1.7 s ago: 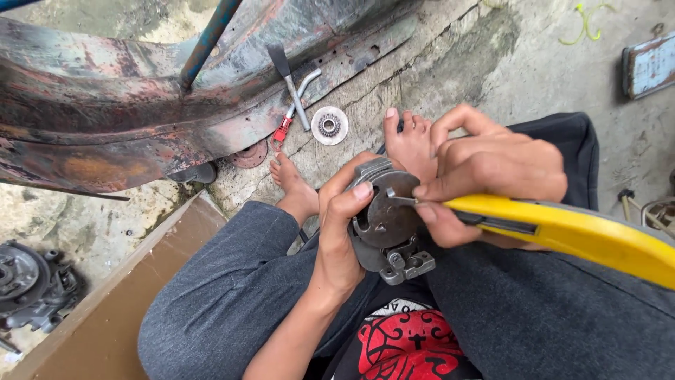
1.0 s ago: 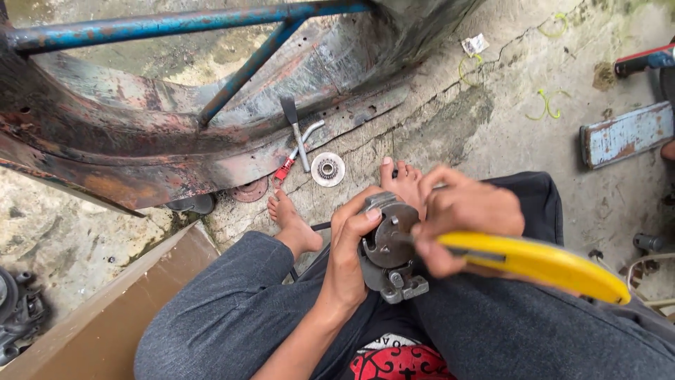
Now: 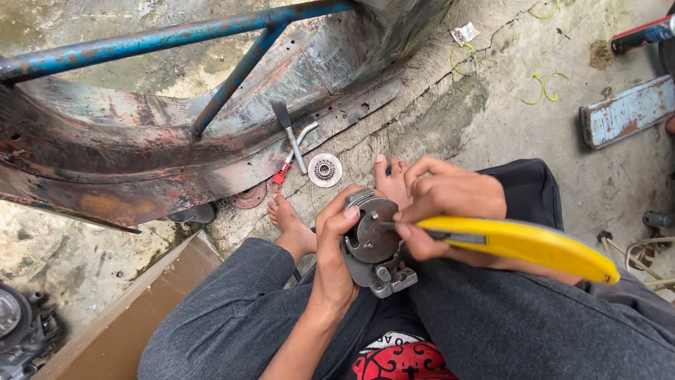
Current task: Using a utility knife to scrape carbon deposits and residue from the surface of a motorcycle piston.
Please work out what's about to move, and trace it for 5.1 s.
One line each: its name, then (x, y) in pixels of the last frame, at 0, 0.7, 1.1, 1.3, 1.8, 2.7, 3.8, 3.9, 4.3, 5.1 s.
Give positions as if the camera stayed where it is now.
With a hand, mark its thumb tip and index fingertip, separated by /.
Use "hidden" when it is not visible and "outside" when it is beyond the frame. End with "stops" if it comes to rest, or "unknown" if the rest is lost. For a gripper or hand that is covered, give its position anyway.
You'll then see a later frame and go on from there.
yellow utility knife: (512, 241) (525, 215) (526, 236) (521, 238) (518, 252) (518, 245) (509, 252) (512, 243) (515, 253) (516, 246)
round metal engine part: (376, 240) (376, 238) (373, 243) (372, 244) (371, 240) (371, 240) (361, 235) stops
left hand: (353, 211)/(382, 203) (350, 206)/(382, 197) (347, 213)/(379, 200) (352, 214)/(388, 202) (346, 210)/(378, 200) (341, 208)/(375, 197) (322, 224)/(363, 197) (319, 225)/(361, 198) (324, 226)/(364, 199) (320, 231)/(360, 199)
right hand: (396, 221)/(401, 225) (416, 215)/(419, 213) (405, 242)/(416, 244) (402, 250)/(415, 249) (397, 251)/(408, 255) (399, 242)/(413, 247) (394, 252)/(402, 249) (398, 234)/(410, 234) (398, 251)/(406, 250) (401, 239)/(412, 239)

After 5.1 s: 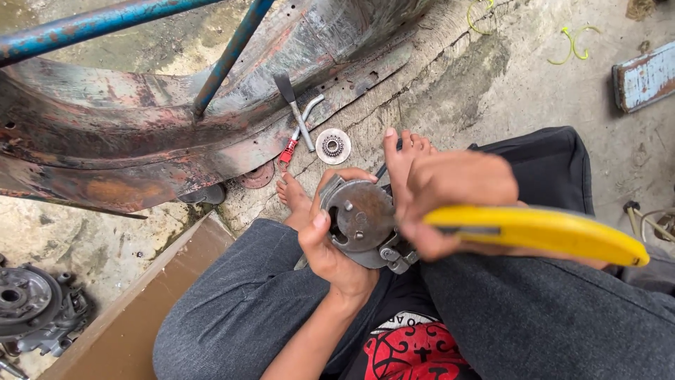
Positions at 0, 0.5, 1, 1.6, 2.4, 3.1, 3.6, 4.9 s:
yellow utility knife: (533, 229) (527, 228) (528, 233) (525, 221) (533, 232) (528, 218) (532, 221) (534, 215)
left hand: (319, 217)/(363, 182) (342, 218)/(360, 184) (340, 222)/(353, 180) (342, 215)/(359, 179) (344, 211)/(364, 178) (338, 211)/(356, 178) (343, 213)/(361, 180) (345, 212)/(364, 177)
right hand: (407, 223)/(418, 223) (400, 220)/(410, 220) (401, 221)/(411, 227) (398, 219)/(407, 214) (398, 221)/(407, 226) (398, 216)/(408, 214) (402, 216)/(413, 214) (406, 219)/(414, 218)

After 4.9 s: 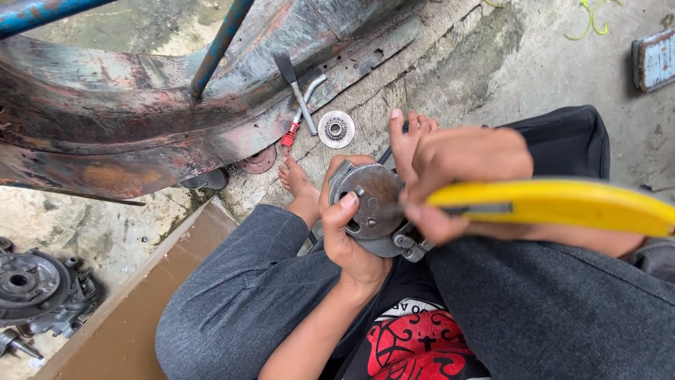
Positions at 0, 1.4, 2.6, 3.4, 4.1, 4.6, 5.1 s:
yellow utility knife: (548, 203) (542, 200) (542, 176) (493, 163) (548, 154) (509, 171) (504, 208)
round metal engine part: (374, 210) (374, 201) (374, 203) (379, 203) (390, 211) (386, 207) (378, 213)
left hand: (347, 202)/(366, 165) (347, 195)/(366, 161) (340, 193)/(359, 159) (317, 202)/(280, 139) (354, 177)/(406, 158) (366, 204)/(383, 150) (382, 221)/(361, 165)
right hand: (411, 208)/(419, 208) (405, 230)/(415, 223) (408, 190)/(434, 190) (399, 185)/(398, 130) (494, 176)/(445, 143) (415, 203)/(411, 141) (452, 235)/(423, 168)

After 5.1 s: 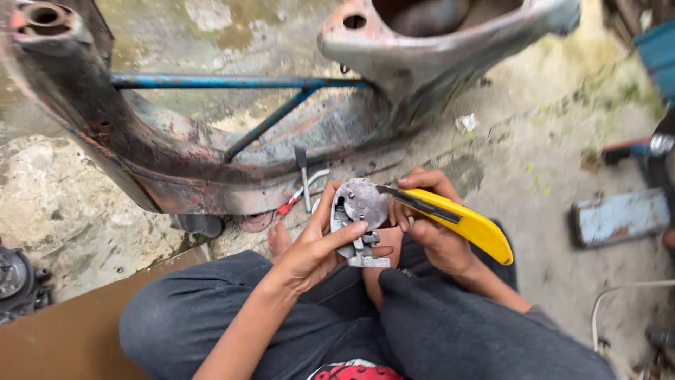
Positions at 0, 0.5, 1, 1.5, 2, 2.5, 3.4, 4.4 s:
yellow utility knife: (454, 216) (472, 262) (497, 268) (473, 299) (511, 292) (447, 339) (406, 189) (430, 236)
round metal engine part: (360, 218) (329, 221) (333, 251) (341, 266) (319, 252) (265, 192) (290, 219) (301, 225)
left hand: (362, 223)/(353, 180) (327, 181)/(342, 183) (310, 215)/(344, 214) (315, 230)/(348, 221) (287, 214)/(322, 206) (230, 153)/(281, 151) (273, 180)/(289, 185) (298, 186)/(319, 182)
right hand: (414, 230)/(400, 183) (478, 240)/(427, 233) (423, 271)/(415, 248) (392, 290)/(398, 280) (428, 279)/(442, 270) (360, 364)/(370, 340) (337, 199)/(341, 178) (370, 236)/(370, 222)

